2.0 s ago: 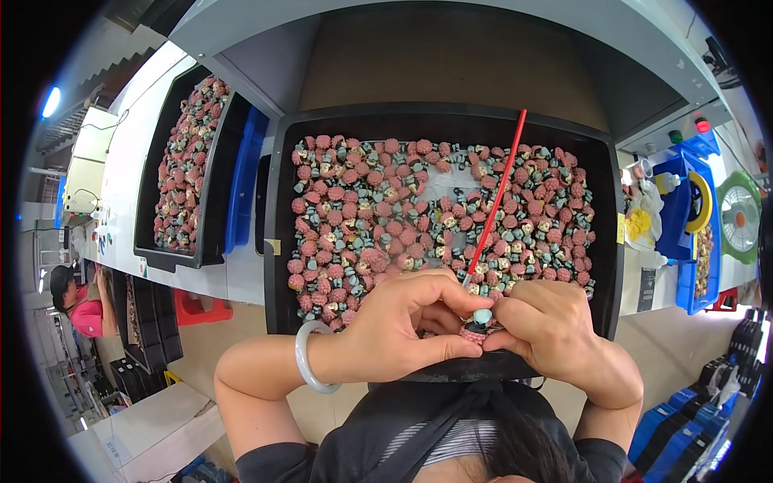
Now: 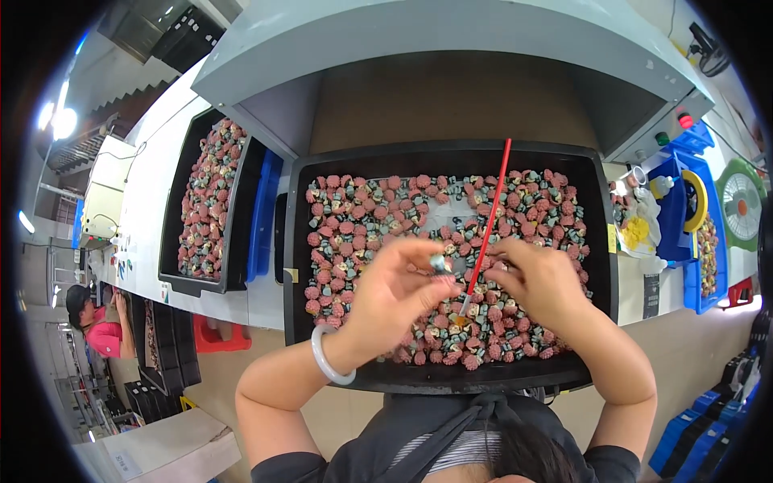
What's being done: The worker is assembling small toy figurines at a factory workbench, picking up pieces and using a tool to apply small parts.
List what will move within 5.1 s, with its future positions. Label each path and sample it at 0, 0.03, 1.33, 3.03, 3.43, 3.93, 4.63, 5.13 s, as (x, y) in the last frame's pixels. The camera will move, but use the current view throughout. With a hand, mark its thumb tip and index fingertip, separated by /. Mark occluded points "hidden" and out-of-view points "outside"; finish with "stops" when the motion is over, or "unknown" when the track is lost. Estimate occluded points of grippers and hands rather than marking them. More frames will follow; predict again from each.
red-handled paintbrush: (489, 227) (489, 227) (442, 240) (443, 247) stops
pink-haired toy figurine: (442, 269) (441, 263) (458, 319) (460, 327) stops
left hand: (448, 300)/(443, 260) (444, 289)/(439, 250) (464, 342)/(460, 305) (460, 344)/(461, 317) stops
right hand: (488, 284)/(495, 263) (482, 286)/(486, 263) (503, 313)/(505, 300) (477, 337)/(504, 331) stops

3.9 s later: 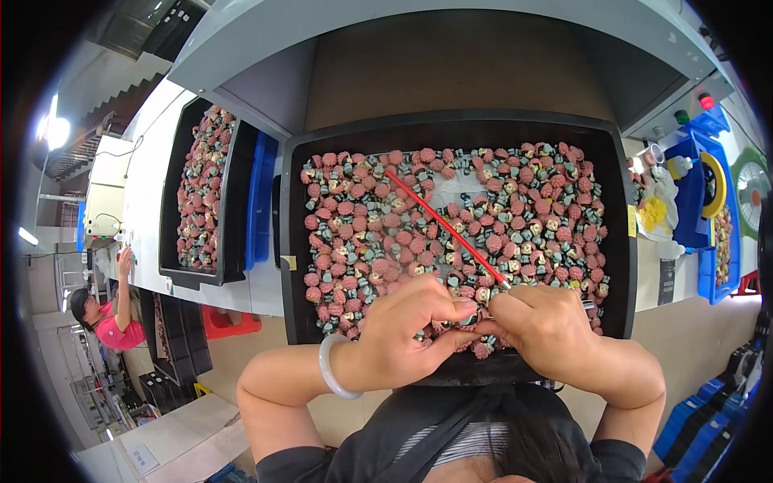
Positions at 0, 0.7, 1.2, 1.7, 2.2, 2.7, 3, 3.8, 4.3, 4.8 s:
slim black craft knife: (585, 305) hidden hidden hidden hidden (579, 299) (581, 299) hidden hidden (503, 280)
left hand: (469, 334)/(465, 314) (468, 330)/(464, 307) (469, 331)/(465, 308) (468, 329)/(464, 305) (463, 327)/(465, 304) (463, 330)/(468, 308) (467, 328)/(465, 307) (470, 327)/(464, 306) (470, 327)/(465, 303) (452, 325)/(454, 319)
right hand: (484, 329)/(516, 324) (483, 326)/(513, 319) (486, 324)/(516, 320) (484, 326)/(515, 316) (479, 324)/(505, 314) (479, 330)/(511, 318) (484, 322)/(502, 311) (479, 320)/(502, 310) (480, 319)/(504, 310) (481, 315)/(505, 280)

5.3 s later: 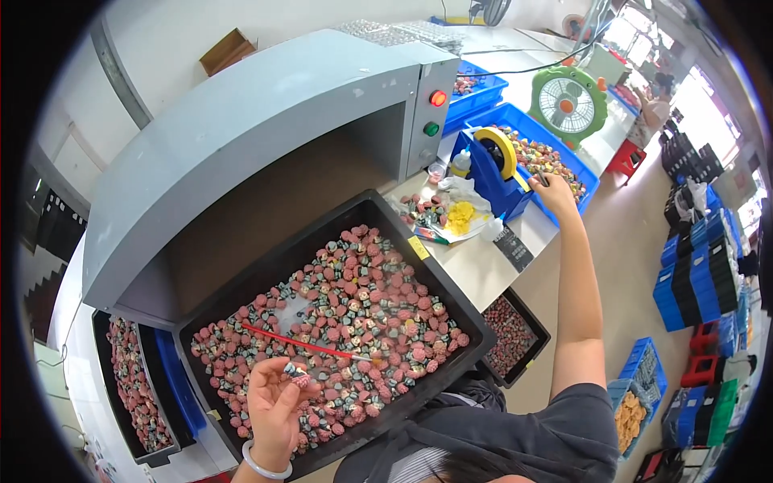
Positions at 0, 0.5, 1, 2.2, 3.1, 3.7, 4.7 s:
slim black craft knife: (542, 180) (535, 173) (543, 213) (554, 227) (335, 338) (352, 393) (482, 197)
pink-haired toy figurine: (297, 374) (299, 370) (298, 370) (293, 370) (319, 377) (342, 402) hidden
small piece of yellow tape: hidden hidden (525, 189) (537, 196) (328, 382) hidden hidden
left hand: (295, 383)/(283, 360) (297, 378)/(285, 356) (295, 377)/(285, 357) (297, 378)/(282, 356) (322, 394)/(312, 370) (342, 411)/(330, 366) (239, 310)/(237, 304)
right hand: (532, 179)/(538, 180) (525, 177)/(530, 175) (527, 194)/(530, 186) (537, 196)/(540, 199) (322, 380)/(333, 355) (350, 409)/(340, 397) (438, 194)/(428, 175)

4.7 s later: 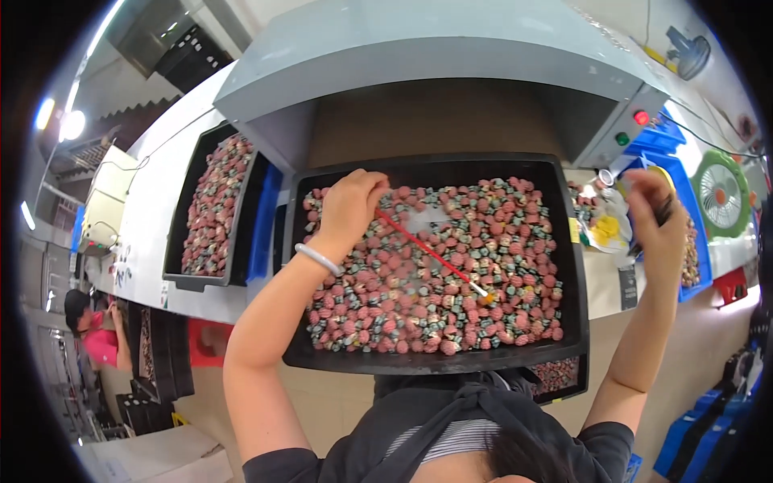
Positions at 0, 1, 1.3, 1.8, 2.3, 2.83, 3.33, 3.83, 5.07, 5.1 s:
slim black craft knife: (656, 222) (482, 323) (492, 292) (498, 280) (507, 296) (482, 322) (612, 269) (721, 232) (489, 288) (490, 290)
pink-haired toy figurine: hidden (426, 280) (430, 286) (428, 290) (428, 293) (431, 289) (569, 220) hidden hidden hidden
small piece of yellow tape: hidden (438, 288) (441, 290) (452, 294) (463, 285) hidden hidden hidden hidden hidden
left hand: (379, 191)/(379, 185) (418, 291)/(425, 268) (422, 299)/(430, 276) (420, 302)/(430, 281) (420, 303)/(428, 285) (423, 303)/(431, 277) (407, 266)/(407, 235) (357, 211)/(360, 203) (427, 307)/(426, 275) (427, 307)/(425, 274)
right hand: (627, 197)/(625, 177) (457, 298)/(449, 282) (458, 306)/(449, 292) (458, 299)/(458, 295) (471, 289)/(469, 282) (459, 301)/(449, 290) (586, 229)/(585, 236) (711, 215)/(715, 224) (442, 305)/(453, 297) (443, 307)/(455, 300)

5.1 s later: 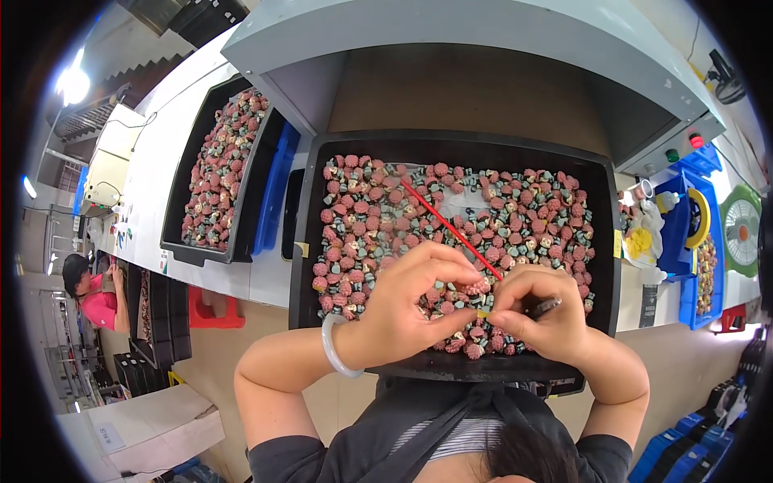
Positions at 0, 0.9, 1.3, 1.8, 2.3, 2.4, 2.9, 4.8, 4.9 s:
slim black craft knife: (543, 307) (527, 294) (705, 290) (737, 259) (534, 305) (533, 306) (530, 303) hidden hidden
pink-haired toy figurine: hidden hidden hidden hidden (487, 306) (487, 312) (484, 308) (478, 337) (475, 339)
left hand: (470, 314)/(477, 279) (468, 315)/(478, 294) (428, 222)/(432, 202) (357, 176)/(365, 162) (472, 331)/(483, 290) (474, 335)/(487, 297) (479, 335)/(494, 297) (477, 366)/(476, 326) (475, 367)/(474, 328)
right hand: (490, 318)/(503, 311) (482, 307)/(496, 295) (681, 263)/(682, 248) (741, 222)/(747, 218) (501, 302)/(490, 292) (500, 302)/(487, 295) (492, 315)/(484, 310) (485, 358)/(502, 326) (483, 359)/(500, 328)

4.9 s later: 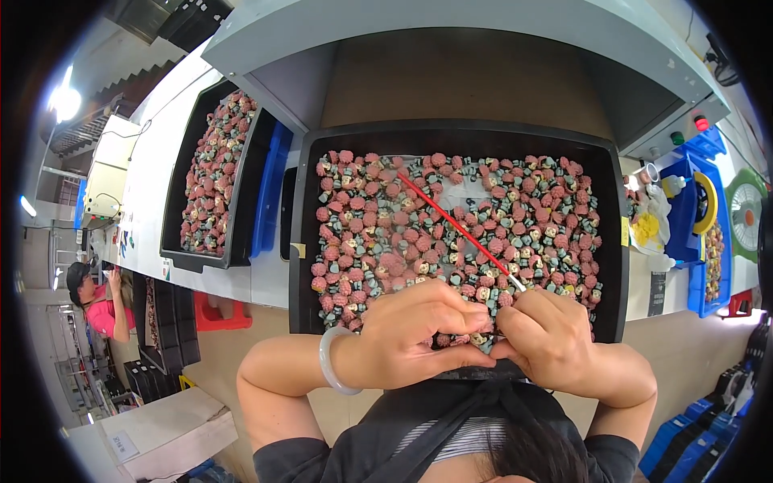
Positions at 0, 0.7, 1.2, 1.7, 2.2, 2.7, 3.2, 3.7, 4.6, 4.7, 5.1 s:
slim black craft knife: hidden (725, 258) (708, 276) (707, 300) (540, 289) (539, 294) (699, 320) (729, 289) (552, 294) (554, 289) hidden
pink-haired toy figurine: (482, 334) (469, 303) (460, 279) (465, 281) (488, 297) (495, 301) (716, 303) (733, 258) hidden hidden hidden
small piece of yellow tape: hidden hidden (703, 248) (705, 273) (501, 297) (492, 308) hidden hidden hidden hidden hidden
left hand: (483, 365)/(480, 324) (468, 341)/(459, 287) (462, 306)/(452, 256) (469, 304)/(468, 258) (486, 315)/(493, 280) (486, 329)/(482, 241) (432, 214)/(431, 193) (348, 181)/(342, 158) (480, 306)/(498, 282) (484, 311)/(497, 283) (486, 316)/(491, 279)
right hand: (491, 355)/(508, 322) (716, 249)/(719, 255) (706, 255)/(709, 255) (704, 275)/(714, 264) (507, 305)/(512, 262) (488, 323)/(495, 280) (732, 304)/(723, 286) (746, 253)/(745, 260) (503, 314)/(513, 288) (505, 309)/(515, 283) (542, 299)/(543, 290)

